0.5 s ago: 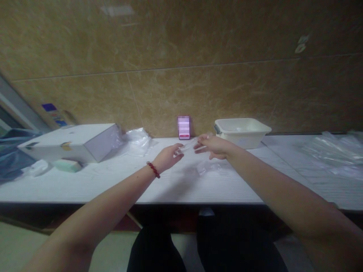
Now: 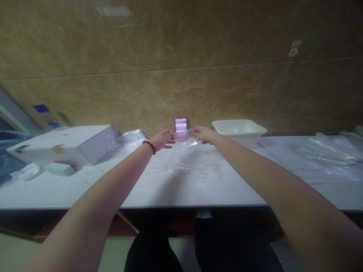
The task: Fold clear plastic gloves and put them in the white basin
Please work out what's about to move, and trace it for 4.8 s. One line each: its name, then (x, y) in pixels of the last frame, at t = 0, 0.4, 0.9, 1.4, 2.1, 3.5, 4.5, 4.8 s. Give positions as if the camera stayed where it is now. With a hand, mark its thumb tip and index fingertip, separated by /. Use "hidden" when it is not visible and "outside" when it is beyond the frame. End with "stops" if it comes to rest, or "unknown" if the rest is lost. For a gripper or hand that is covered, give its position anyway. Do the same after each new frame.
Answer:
clear plastic glove: (189, 153) (182, 133) (185, 157) (186, 166) (186, 166) (185, 163) (188, 166) (187, 166)
left hand: (175, 135)/(173, 136) (168, 122)/(167, 124) (174, 173)/(176, 172) (174, 180)/(174, 181) (205, 208)/(205, 184) (188, 177)/(190, 170) (183, 164)/(183, 153) (178, 159)/(177, 151)
right hand: (192, 133)/(192, 135) (191, 123)/(188, 122) (195, 169)/(189, 166) (199, 189)/(191, 178) (186, 171)/(178, 166) (195, 145)/(194, 140) (185, 182)/(187, 166) unknown

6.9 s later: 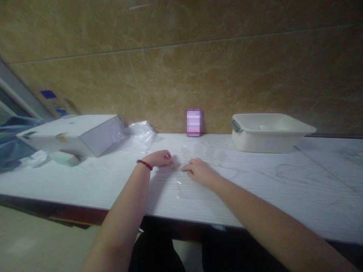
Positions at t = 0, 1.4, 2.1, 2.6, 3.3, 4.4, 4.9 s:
left hand: (173, 163)/(171, 160) (188, 152)/(188, 161) (185, 159)/(185, 161) (174, 167)/(176, 168) (177, 170)/(180, 167) (182, 177)/(185, 164) (180, 179)/(184, 164)
right hand: (189, 170)/(181, 170) (193, 161)/(188, 159) (194, 165)/(189, 164) (194, 174)/(191, 170) (198, 168)/(197, 171) (199, 166)/(197, 165) (198, 168)/(196, 162)

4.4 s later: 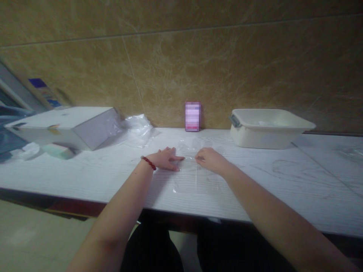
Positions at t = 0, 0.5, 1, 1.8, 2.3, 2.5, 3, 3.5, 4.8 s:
left hand: (179, 171)/(183, 159) (177, 173)/(182, 158) (177, 172)/(181, 157) (199, 162)/(203, 156) (217, 169)/(215, 160) (217, 170)/(216, 161) (211, 154)/(212, 148) (207, 145)/(208, 142) (199, 151)/(204, 148)
right hand: (197, 160)/(194, 160) (196, 162)/(193, 157) (203, 154)/(201, 151) (224, 145)/(222, 147) (221, 148)/(221, 148) (221, 145)/(221, 145) (215, 149)/(215, 141) (210, 152)/(208, 144) (211, 160)/(212, 153)

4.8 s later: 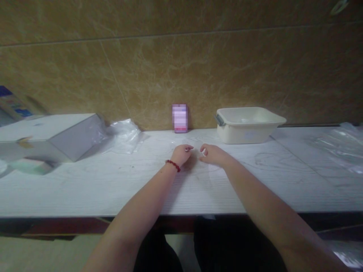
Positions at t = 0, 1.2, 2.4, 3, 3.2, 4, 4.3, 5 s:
left hand: (188, 152)/(193, 148) (190, 154)/(190, 151) (196, 161)/(198, 158) (189, 152)/(190, 149) (181, 145)/(183, 142) (180, 178)/(186, 170) (162, 196)/(172, 187) (170, 185)/(174, 184)
right hand: (200, 159)/(201, 152) (204, 160)/(201, 154) (205, 161)/(200, 154) (206, 162)/(202, 153) (208, 158)/(204, 150) (206, 160)/(202, 154) (205, 160)/(202, 154) (215, 196)/(208, 182)

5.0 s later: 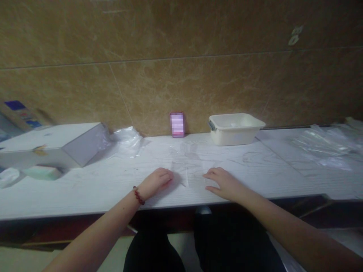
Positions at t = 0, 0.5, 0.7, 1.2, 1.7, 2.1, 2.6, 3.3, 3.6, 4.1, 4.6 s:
clear plastic glove: (187, 165) (185, 165) (186, 174) (191, 189) (185, 175) (185, 167) (184, 165) (184, 165) (184, 165) (186, 165) (188, 166)
left hand: (171, 182)/(175, 181) (169, 182)/(172, 180) (170, 203)/(174, 190) (173, 200)/(183, 194) (173, 183)/(177, 186) (173, 166)/(172, 166) (173, 161)/(171, 158) (163, 156)/(161, 155) (171, 157)/(169, 154) (187, 168)/(189, 159) (192, 175)/(194, 164)
right hand: (208, 188)/(203, 177) (201, 185)/(197, 178) (203, 191)/(198, 191) (210, 199)/(200, 188) (204, 179)/(200, 179) (197, 167)/(197, 167) (195, 162)/(197, 162) (197, 164)/(198, 162) (196, 164)/(197, 162) (198, 165)/(198, 157) (199, 158)/(202, 157)

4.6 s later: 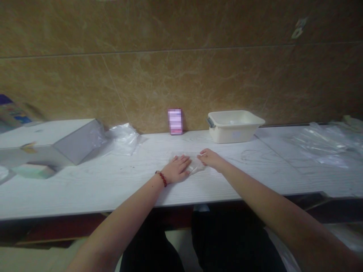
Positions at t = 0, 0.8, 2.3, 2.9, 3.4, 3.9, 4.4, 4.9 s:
left hand: (189, 173)/(192, 162) (190, 175)/(192, 162) (182, 166)/(184, 155) (185, 168)/(184, 157) (186, 161)/(187, 154) (185, 166)/(183, 155) (178, 176)/(178, 156) (172, 170)/(173, 153)
right hand: (198, 156)/(200, 155) (200, 171)/(200, 165) (187, 159)/(185, 155) (188, 163)/(186, 156) (188, 162)/(186, 155) (187, 163)/(187, 154) (190, 171)/(189, 157) (205, 174)/(200, 165)

